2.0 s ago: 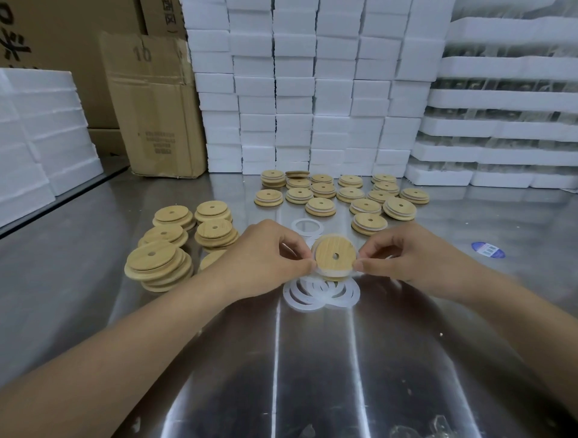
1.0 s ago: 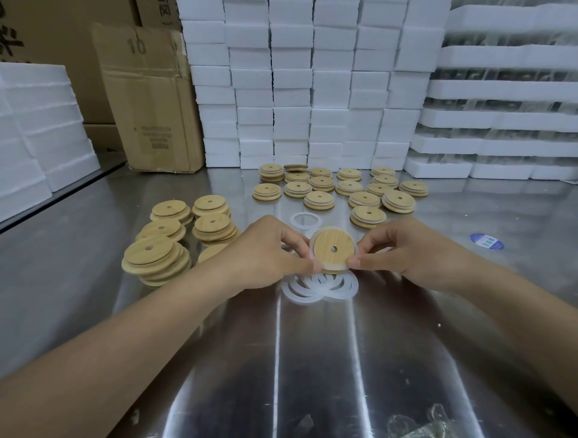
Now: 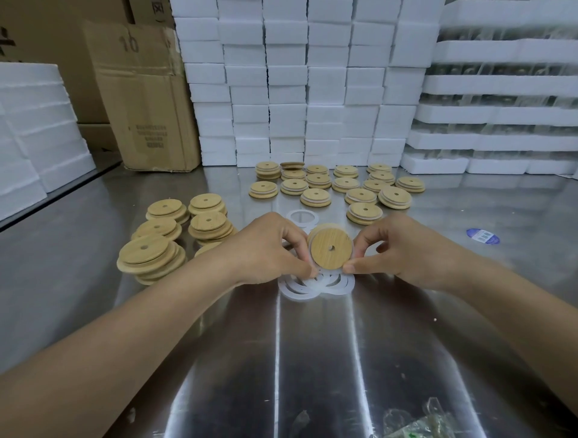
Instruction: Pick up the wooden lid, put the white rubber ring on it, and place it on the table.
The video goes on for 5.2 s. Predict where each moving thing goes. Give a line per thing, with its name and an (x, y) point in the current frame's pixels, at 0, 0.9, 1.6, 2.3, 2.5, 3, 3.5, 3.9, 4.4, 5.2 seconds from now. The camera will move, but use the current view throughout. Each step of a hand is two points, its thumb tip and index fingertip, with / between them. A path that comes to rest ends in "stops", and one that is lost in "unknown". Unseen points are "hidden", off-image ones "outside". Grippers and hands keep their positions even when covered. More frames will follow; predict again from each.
round wooden lid: (331, 247) (332, 217) (331, 223) (360, 233) (356, 239) (378, 210) (371, 203) (359, 190) (338, 164) (338, 164)
white rubber ring: (331, 271) (332, 237) (329, 224) (362, 239) (355, 246) (377, 217) (369, 210) (358, 194) (338, 168) (338, 168)
left hand: (314, 274)/(308, 274) (319, 238)/(304, 232) (335, 249)/(329, 203) (325, 237)/(326, 211) (321, 233)/(325, 217) (320, 235)/(327, 226) (326, 244)/(334, 240) (330, 254)/(339, 248) (307, 232)/(314, 228) (236, 214)/(224, 209)
right hand: (339, 267)/(354, 266) (352, 234)/(365, 226) (337, 239)/(335, 196) (351, 249)/(369, 223) (356, 255)/(373, 235) (368, 222)/(392, 210) (371, 213)/(375, 201) (358, 219)/(366, 198) (355, 224)/(369, 199) (331, 242)/(319, 230)

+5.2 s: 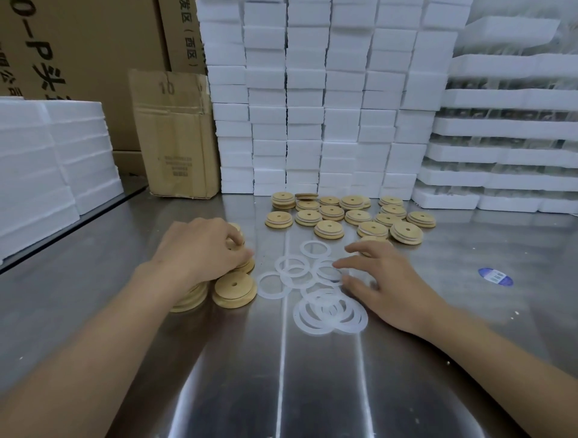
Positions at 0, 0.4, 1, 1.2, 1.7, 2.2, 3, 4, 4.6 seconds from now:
round wooden lid: (171, 280) (171, 280) (172, 283) (178, 265) (292, 226) (319, 257) (331, 272) (324, 276) (325, 277)
white rubber ring: (329, 271) (329, 271) (329, 271) (328, 270) (343, 257) (351, 254) (328, 269) (325, 272) (325, 273)
left hand: (255, 245)/(244, 240) (214, 222)/(217, 220) (200, 287)/(196, 262) (211, 271)/(202, 253) (286, 201)/(298, 224) (303, 240)/(320, 252) (330, 266)/(334, 270) (314, 257)/(324, 245) (313, 260)/(323, 254)
right hand: (345, 276)/(333, 263) (342, 281)/(331, 274) (341, 282)/(334, 281) (343, 277)/(338, 281) (359, 244)/(355, 244) (354, 241)/(359, 221) (349, 257)/(346, 254) (348, 262)/(347, 266) (347, 262)/(346, 267)

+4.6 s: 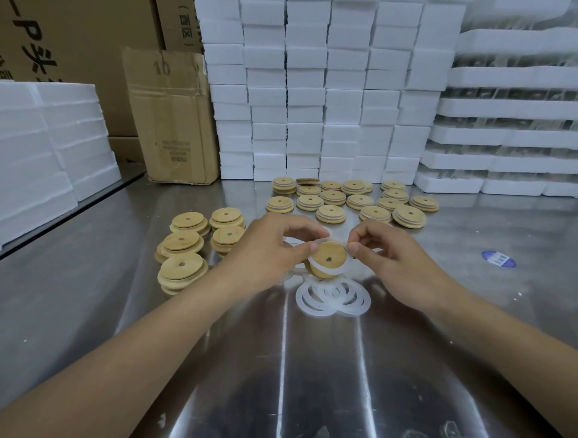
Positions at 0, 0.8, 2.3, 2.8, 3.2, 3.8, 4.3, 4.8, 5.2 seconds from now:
round wooden lid: (328, 259) (329, 260) (328, 259) (326, 257) (328, 258) (330, 258) (326, 257) (331, 243) (341, 249)
white rubber ring: (328, 256) (330, 259) (328, 257) (326, 256) (327, 261) (330, 261) (326, 263) (331, 245) (341, 251)
left hand: (316, 243)/(326, 237) (317, 248)/(314, 252) (313, 253)/(310, 252) (311, 258)/(305, 254) (313, 258)/(307, 253) (317, 258)/(309, 258) (311, 271)/(302, 270) (313, 245)/(306, 256) (326, 251)/(316, 262)
right hand: (350, 245)/(349, 250) (351, 244)/(351, 251) (348, 244)/(350, 252) (344, 254)/(346, 263) (346, 264)/(349, 268) (343, 270)/(339, 254) (339, 262)/(334, 254) (343, 252)/(341, 244) (335, 255)/(335, 244)

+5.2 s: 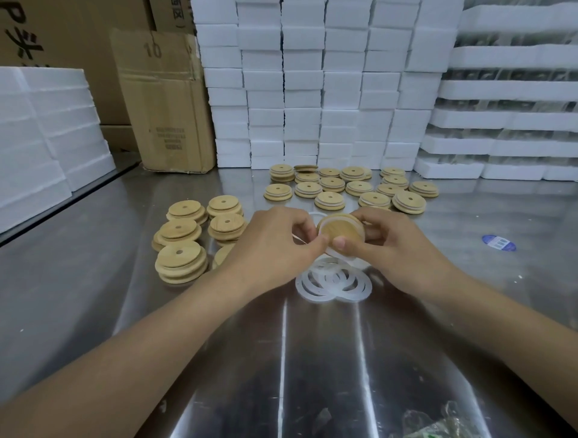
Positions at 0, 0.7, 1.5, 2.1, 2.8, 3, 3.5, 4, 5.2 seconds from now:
round wooden lid: (340, 234) (346, 237) (354, 221) (354, 226) (361, 220) (393, 212) (360, 198) (357, 181) (357, 181)
white rubber ring: (340, 236) (345, 240) (352, 225) (353, 229) (360, 230) (392, 219) (360, 203) (357, 186) (357, 186)
round wooden lid: (227, 223) (227, 223) (227, 223) (227, 223) (227, 223) (227, 223) (227, 223) (227, 223) (294, 220)
left hand: (326, 237)/(315, 247) (328, 240)/(321, 254) (333, 232)/(330, 243) (333, 220)/(324, 226) (318, 225)/(320, 223) (317, 226)/(323, 225) (318, 226)/(326, 227) (317, 225)/(325, 228) (303, 213)/(298, 196)
right hand: (335, 240)/(335, 230) (342, 244)/(347, 233) (354, 220)/(343, 218) (354, 228)/(339, 219) (349, 244)/(360, 204) (382, 228)/(399, 199) (372, 229)/(375, 209) (370, 231)/(372, 209) (363, 241)/(361, 222)

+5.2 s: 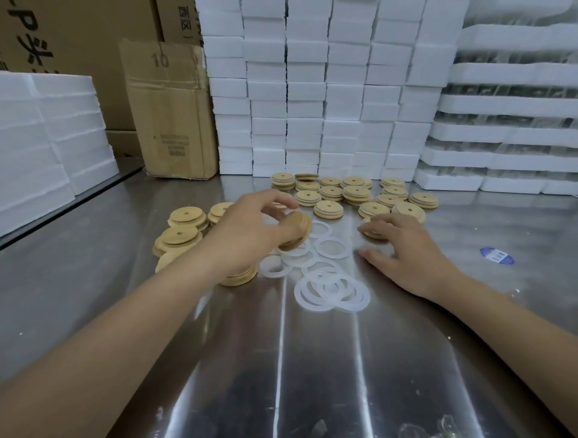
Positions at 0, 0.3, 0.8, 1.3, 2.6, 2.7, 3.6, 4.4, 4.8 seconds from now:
round wooden lid: (294, 231) (310, 227) (311, 237) (301, 236) (326, 260) stops
white rubber ring: (331, 248) (331, 248) (339, 254) (359, 233) (327, 258) stops
left hand: (303, 222)/(299, 206) (322, 220)/(325, 216) (304, 224)/(309, 230) (294, 220)/(297, 222) (324, 238)/(330, 235) (323, 239)/(325, 240) (320, 239)/(318, 245) (316, 243)/(310, 247) (312, 243)/(307, 247)
right hand: (362, 251)/(360, 232) (348, 258)/(343, 255) (347, 252)/(344, 251) (363, 227)/(360, 233) (344, 238)/(344, 243) (343, 238)/(343, 243) (342, 237)/(342, 244) (341, 238)/(342, 248) (339, 238)/(341, 249)

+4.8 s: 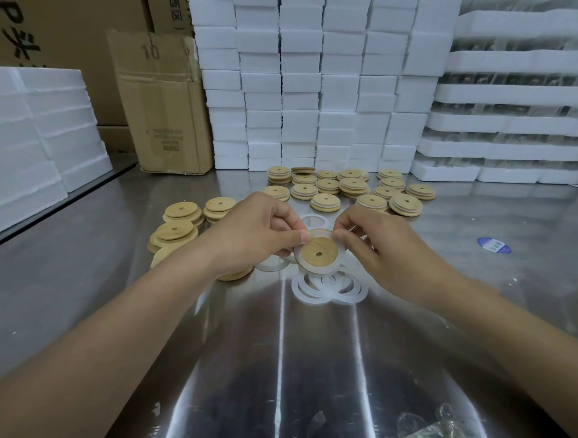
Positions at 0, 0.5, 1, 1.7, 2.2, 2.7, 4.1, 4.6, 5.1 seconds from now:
left hand: (308, 236)/(304, 240) (302, 243)/(297, 246) (305, 251)/(298, 245) (305, 250)/(299, 249) (308, 254)/(299, 249) (305, 257)/(296, 256) (307, 263)/(294, 266) (305, 260)/(297, 261) (309, 259)/(298, 260)
right hand: (335, 231)/(337, 241) (335, 232)/(338, 243) (337, 242)/(343, 248) (342, 244)/(344, 251) (342, 248)/(344, 253) (341, 253)/(343, 255) (337, 262)/(342, 266) stops

